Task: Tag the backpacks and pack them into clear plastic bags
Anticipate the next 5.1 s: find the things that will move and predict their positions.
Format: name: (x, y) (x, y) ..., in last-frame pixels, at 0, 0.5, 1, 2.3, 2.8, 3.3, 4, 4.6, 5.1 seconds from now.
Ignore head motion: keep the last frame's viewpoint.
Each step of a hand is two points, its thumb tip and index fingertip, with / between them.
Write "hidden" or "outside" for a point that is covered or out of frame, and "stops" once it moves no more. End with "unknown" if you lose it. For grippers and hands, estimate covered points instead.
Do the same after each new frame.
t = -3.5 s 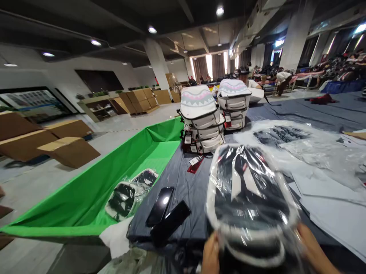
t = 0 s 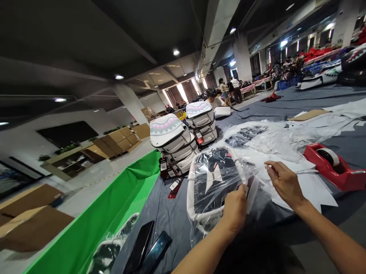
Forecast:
clear plastic bag: (224, 190) (226, 197) (226, 203) (226, 203) (232, 203) (220, 200) (219, 195) stops
left hand: (249, 194)/(250, 189) (266, 201)/(263, 187) (172, 271)/(175, 261) (176, 258)/(178, 271) (165, 272)/(173, 266) (163, 272)/(177, 261) (222, 246)/(208, 226) (218, 244)/(207, 239) (206, 221)/(206, 227)
right hand: (267, 166)/(263, 166) (287, 214)/(284, 203) (304, 239)/(311, 239) unknown

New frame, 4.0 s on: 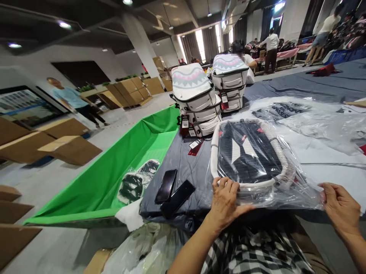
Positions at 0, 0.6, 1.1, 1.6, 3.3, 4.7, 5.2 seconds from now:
clear plastic bag: (256, 165) (255, 166) (255, 164) (254, 161) (255, 160) (251, 159) (246, 166)
left hand: (256, 208)/(240, 188) (249, 205)/(240, 199) (238, 184)/(237, 189) (244, 181)/(237, 187) (242, 180)/(239, 187) (225, 181)/(221, 186) (223, 182)/(216, 187)
right hand: (321, 184)/(318, 185) (330, 182)/(326, 185) (336, 183)/(334, 186) (315, 176)/(320, 183) (300, 188)/(312, 191) unknown

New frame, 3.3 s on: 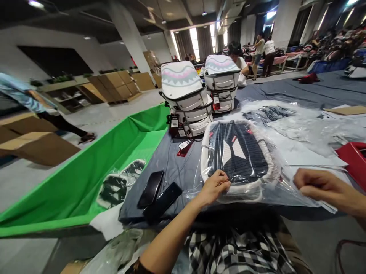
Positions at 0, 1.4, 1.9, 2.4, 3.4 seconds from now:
clear plastic bag: (243, 163) (240, 162) (236, 168) (236, 169) (238, 161)
left hand: (231, 183)/(227, 189) (213, 184)/(210, 188) (211, 184)/(205, 189) (213, 185)/(206, 191) (214, 185)/(210, 188)

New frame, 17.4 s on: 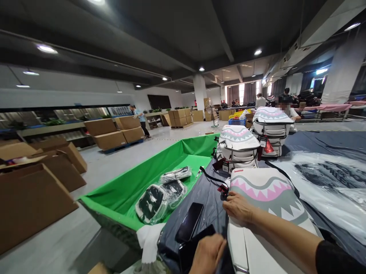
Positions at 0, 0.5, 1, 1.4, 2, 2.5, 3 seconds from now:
white shark-mouth print backpack: (269, 217) (276, 223) (285, 231) (280, 239) (268, 221) (274, 222) (277, 227)

